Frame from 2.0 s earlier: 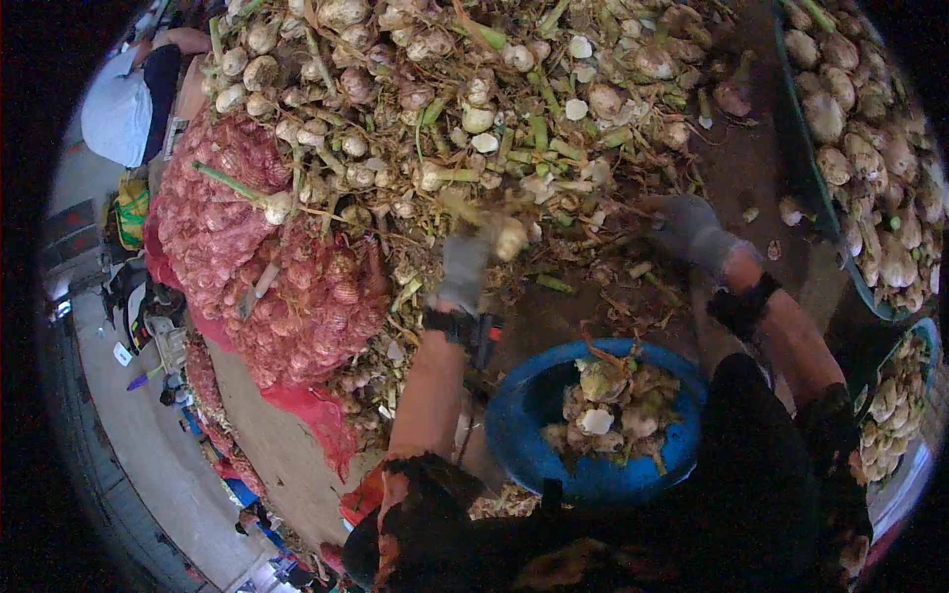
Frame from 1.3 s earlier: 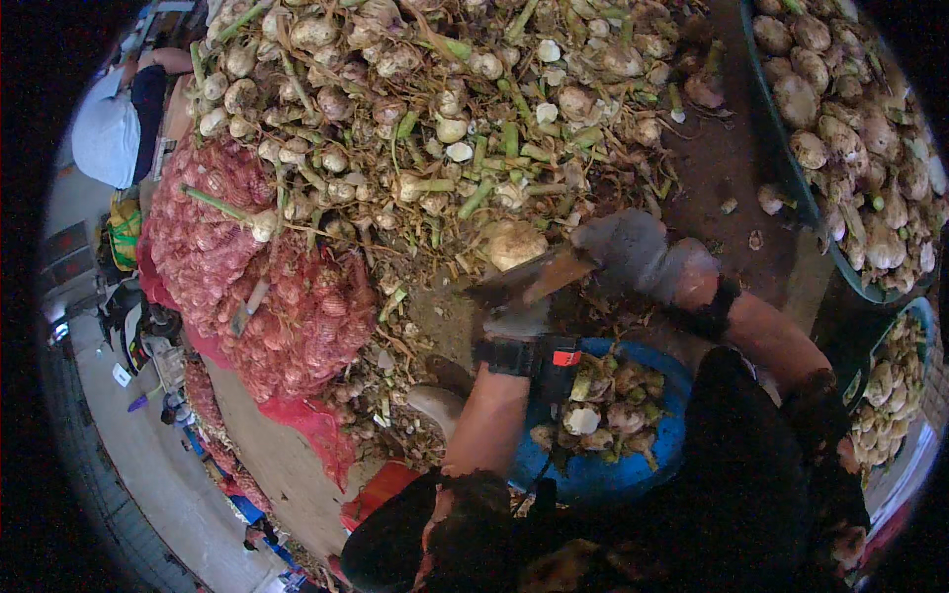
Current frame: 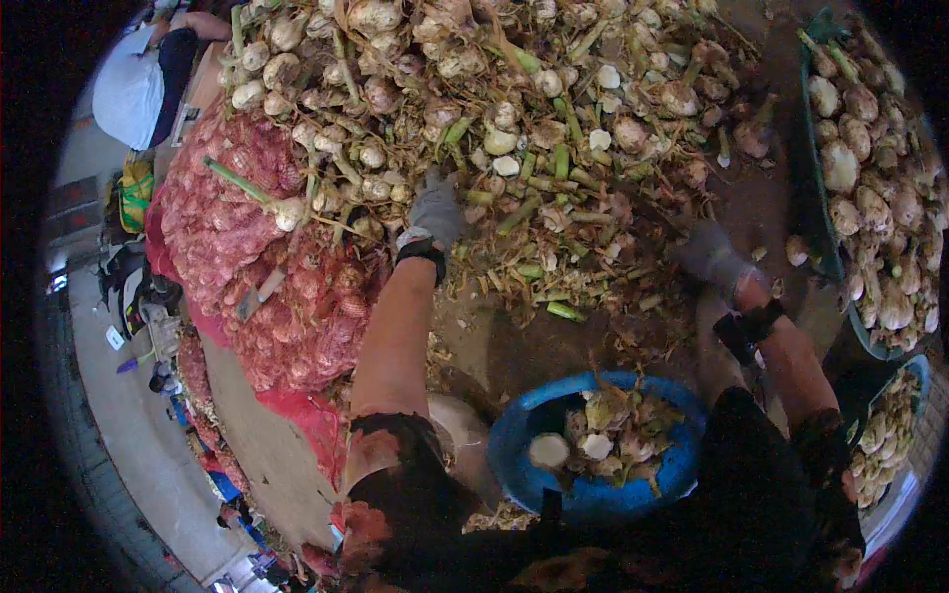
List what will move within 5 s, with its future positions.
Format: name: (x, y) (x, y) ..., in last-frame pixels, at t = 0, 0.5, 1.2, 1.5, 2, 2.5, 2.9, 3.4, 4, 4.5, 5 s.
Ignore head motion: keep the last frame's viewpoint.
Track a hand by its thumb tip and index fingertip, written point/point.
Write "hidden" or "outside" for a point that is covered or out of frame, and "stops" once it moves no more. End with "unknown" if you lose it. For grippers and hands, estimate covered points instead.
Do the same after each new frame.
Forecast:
metal cleaver: (652, 215) (594, 223) (612, 238) (589, 260) (701, 162) (685, 223) (647, 249) (671, 222) (597, 282) (600, 251) (601, 222)
small garlic bulb: hidden (504, 221) (576, 240) (573, 253) (663, 246) (655, 420) hidden hidden hidden hidden hidden
garlic bulb with green stalk: (470, 196) (470, 196) (470, 196) (470, 196) (470, 196) (470, 196) (553, 269) (567, 276) (589, 258) (627, 450) hidden
brownish garlic bulb: (503, 114) (503, 114) (503, 114) (503, 114) (503, 114) (503, 114) (503, 114) (503, 114) (503, 114) (503, 114) (565, 246)
left hand: (470, 201)/(455, 176) (527, 248)/(504, 241) (585, 249)/(576, 249) (601, 279)/(596, 258) (619, 247)/(601, 225) (651, 397)/(669, 357) (562, 265)/(546, 249) (543, 260)/(574, 254) (597, 274)/(616, 260) (449, 135)/(443, 143) (574, 226)/(565, 220)
right hand: (672, 248)/(674, 224) (641, 258)/(644, 240) (650, 276)/(645, 248) (645, 279)/(634, 247) (674, 236)/(662, 223) (713, 273)/(711, 252) (684, 275)/(685, 249) (699, 260)/(702, 241) (656, 277)/(648, 251) (692, 251)/(687, 232) (650, 257)/(652, 231)

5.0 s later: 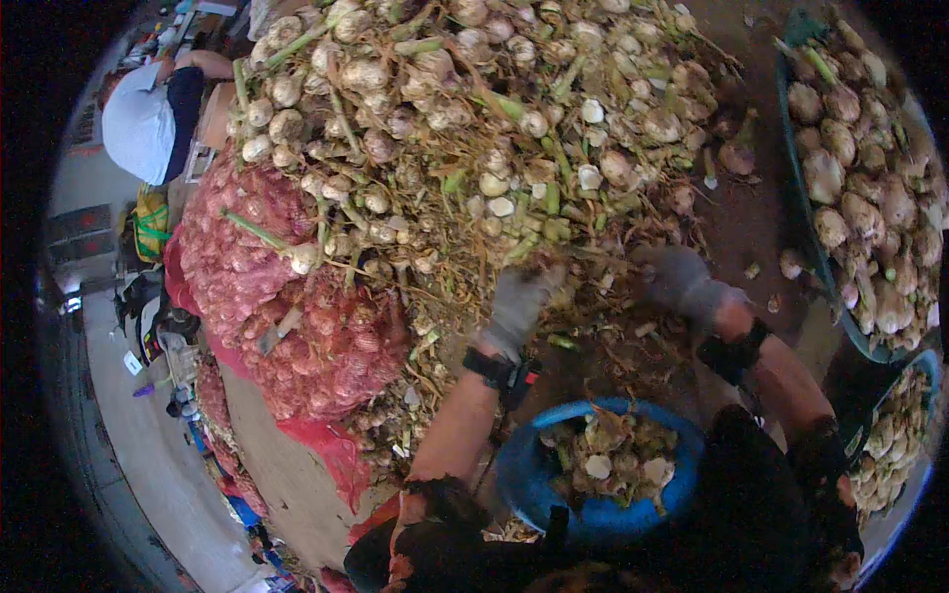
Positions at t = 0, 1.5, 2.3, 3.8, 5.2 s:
metal cleaver: (586, 255) (674, 243) (612, 234) (699, 206) hidden
brownish garlic bulb: (552, 282) (637, 452) hidden hidden hidden
garlic bulb with thick stalk: hidden hidden (602, 259) (683, 291) (683, 275)
left hand: (557, 263)/(550, 257) (622, 386)/(622, 358) (607, 295)/(592, 276) (647, 301)/(630, 256) (587, 268)/(633, 267)
right hand: (635, 285)/(637, 259) (699, 261)/(701, 245) (654, 287)/(651, 267) (697, 265)/(678, 265) (678, 279)/(679, 264)

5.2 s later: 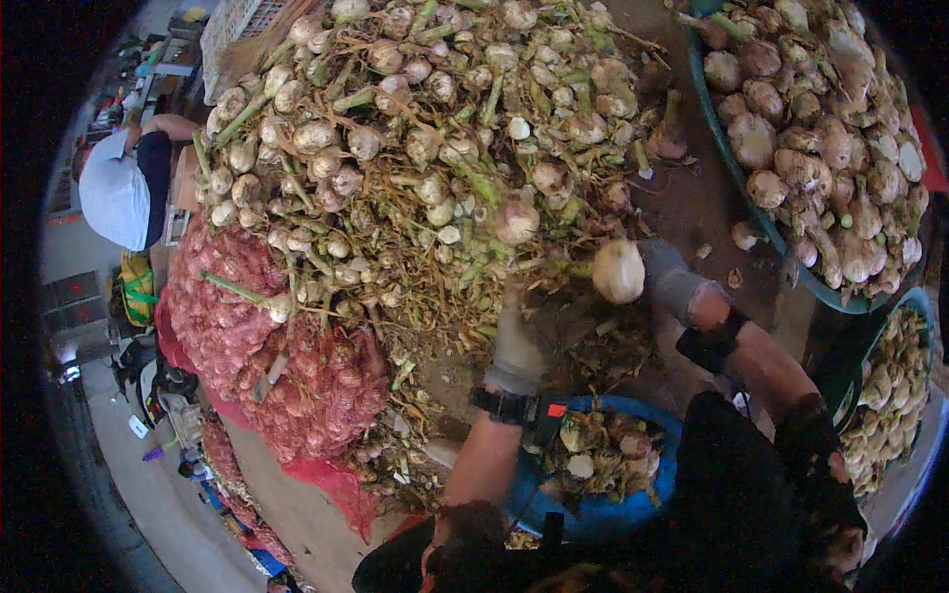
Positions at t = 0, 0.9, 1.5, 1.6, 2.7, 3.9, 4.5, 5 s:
metal cleaver: hidden hidden hidden hidden (549, 332) (543, 317) (620, 240) (579, 277)
garlic bulb with thick stalk: (618, 271) (535, 320) (550, 489) (550, 489) hidden hidden hidden hidden
large pinkish garlic bulb: (516, 222) (516, 222) (513, 234) (564, 253) (543, 299) (523, 297) (538, 308) (545, 308)
left hand: (515, 284)/(562, 274) (500, 299)/(543, 286) (501, 221)/(475, 223) (532, 233)/(519, 235) (526, 300)/(553, 284) (542, 294)/(555, 279) (547, 303)/(547, 277) (516, 295)/(539, 276)
right hand: (621, 275)/(621, 261) (620, 273)/(612, 254) (644, 272)/(645, 252) (657, 273)/(655, 251) (607, 315)/(593, 292) (611, 316)/(596, 297) (654, 268)/(649, 245) (623, 281)/(616, 267)

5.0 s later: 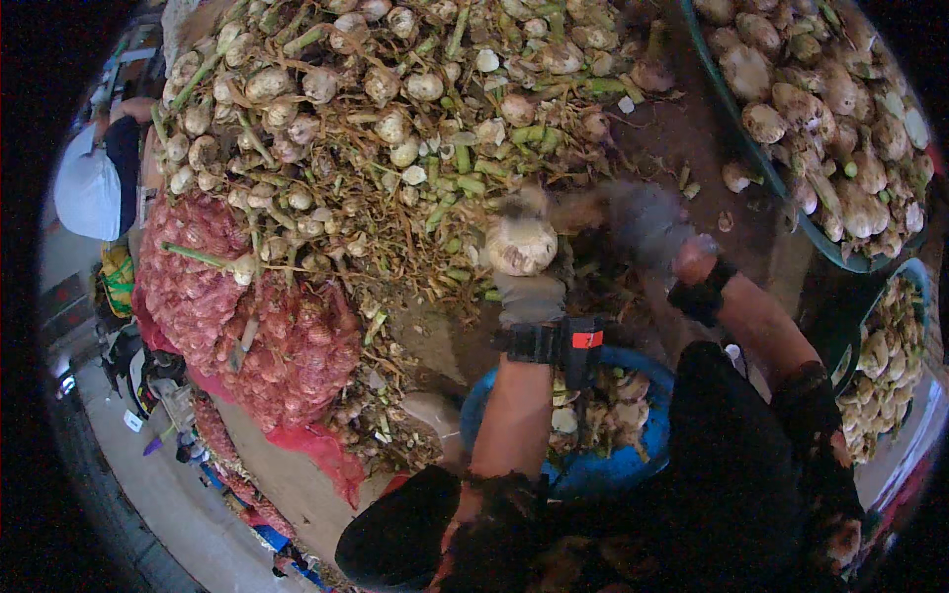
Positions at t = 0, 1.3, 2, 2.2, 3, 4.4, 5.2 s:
metal cleaver: (560, 212) (567, 178) (540, 232) (561, 213) hidden hidden (593, 177)
pinkish garlic bulb: (517, 108) (571, 201) (558, 186) (546, 196) hidden hidden hidden
garlic bulb with dry stalk: (595, 123) (595, 123) (595, 123) (595, 123) (609, 169) (625, 334) hidden
large tan garlic bulb: hidden hidden hidden hidden hidden (527, 134) (586, 214)
left hand: (490, 231)/(516, 211) (552, 194)/(536, 184) (528, 202)/(558, 196) (513, 218)/(544, 210) (616, 169)/(584, 156) (592, 291)/(599, 296) (589, 184)/(580, 179)
right hand: (610, 217)/(603, 202) (620, 203)/(613, 180) (604, 235)/(595, 206) (592, 228)/(592, 199) (714, 221)/(716, 195) (679, 211)/(679, 190) (628, 197)/(623, 179)

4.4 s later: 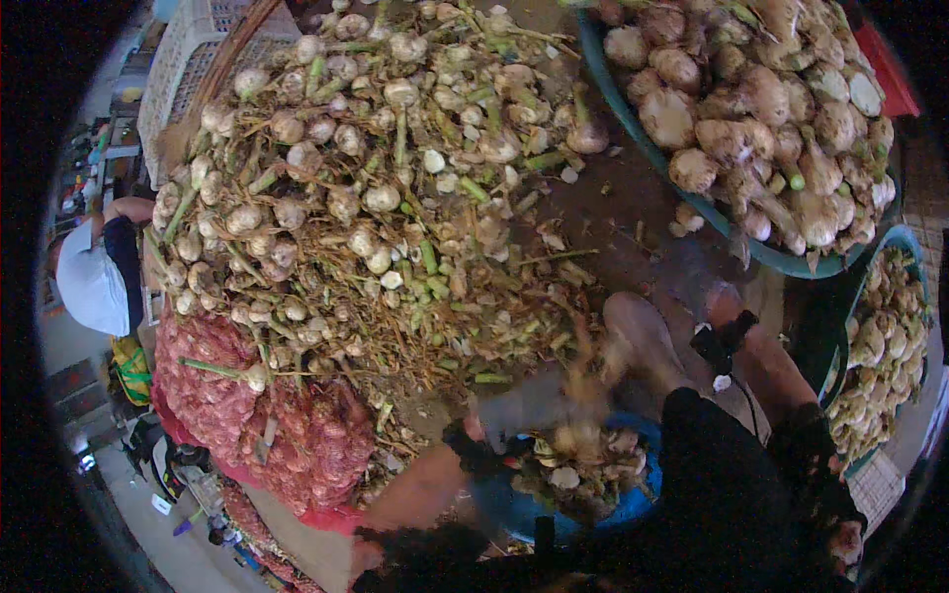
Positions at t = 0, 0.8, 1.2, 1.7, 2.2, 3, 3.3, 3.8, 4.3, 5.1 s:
metal cleaver: hidden (566, 254) (554, 278) (539, 310) (530, 304) (579, 239) (566, 243) (544, 250) (493, 318) (554, 184)
large tan garlic bulb: (491, 237) (558, 296) (519, 294) (506, 287) (494, 309) (549, 390) (592, 446) stops
dirty white garlic bulb: (342, 203) (342, 203) (342, 203) (342, 203) (342, 203) (342, 203) (342, 203) (425, 291) (480, 304) (530, 282)
left hand: (565, 368)/(576, 369) (558, 266)/(553, 259) (513, 278)/(529, 267) (542, 315)/(552, 298) (477, 304)/(498, 288) (536, 385)/(552, 362) (404, 276)/(393, 281) (481, 306)/(468, 288) (501, 322)/(509, 308) (504, 306)/(492, 286)
right hand: (654, 265)/(652, 243) (600, 267)/(595, 249) (638, 289)/(627, 263) (586, 310)/(577, 281) (598, 304)/(582, 281) (616, 261)/(616, 248) (595, 265)/(601, 241) (582, 290)/(579, 270) (555, 320)/(534, 290) (553, 257)/(543, 260)

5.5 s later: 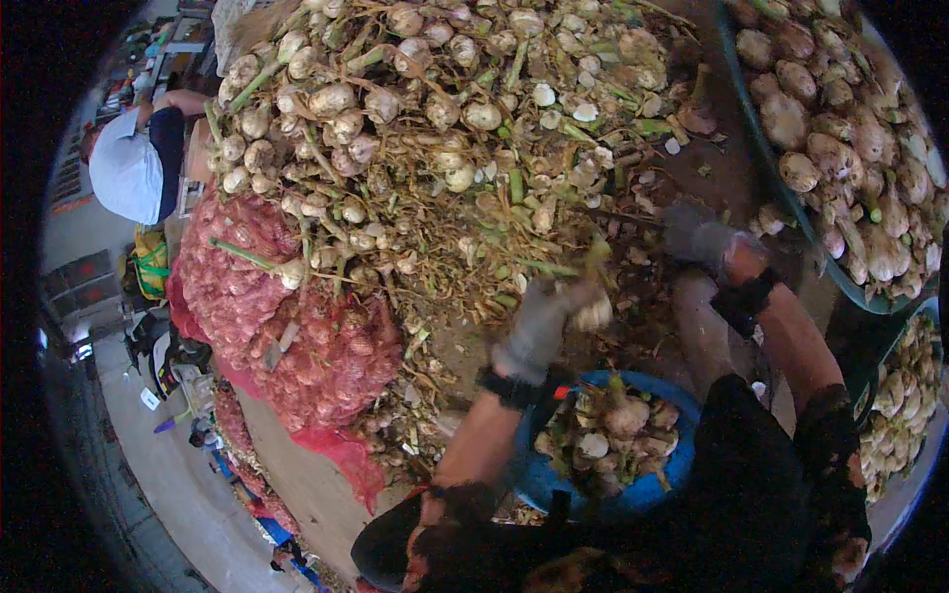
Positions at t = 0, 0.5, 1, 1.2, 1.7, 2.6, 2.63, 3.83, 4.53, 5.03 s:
metal cleaver: (620, 216) (656, 220) (655, 213) (619, 241) (655, 225) (599, 280) (594, 280) (668, 209) (567, 280) hidden
dirty white garlic bulb: (590, 308) (534, 424) hidden hidden hidden hidden hidden hidden hidden hidden
smooth pale garlic bulb: (460, 176) (450, 179) (488, 190) (516, 244) (539, 280) (574, 269) (568, 269) (548, 437) hidden hidden
garlic bulb with long stalk: (448, 153) (448, 153) (448, 153) (448, 153) (448, 153) (448, 153) (448, 153) (566, 267) (561, 252) (601, 429)
left hand: (588, 290)/(598, 278) (447, 168)/(446, 178) (481, 211)/(471, 184) (491, 230)/(518, 224) (514, 253)/(539, 248) (581, 275)/(584, 260) (575, 276)/(581, 261) (553, 242)/(563, 243) (598, 275)/(604, 257) (611, 349)/(614, 328)
right hand: (668, 242)/(665, 230) (678, 260)/(679, 237) (672, 255)/(679, 227) (648, 257)/(652, 231) (674, 237)/(676, 206) (635, 286)/(640, 253) (632, 284)/(636, 252) (678, 244)/(672, 224) (620, 269)/(605, 240) (693, 239)/(693, 217)

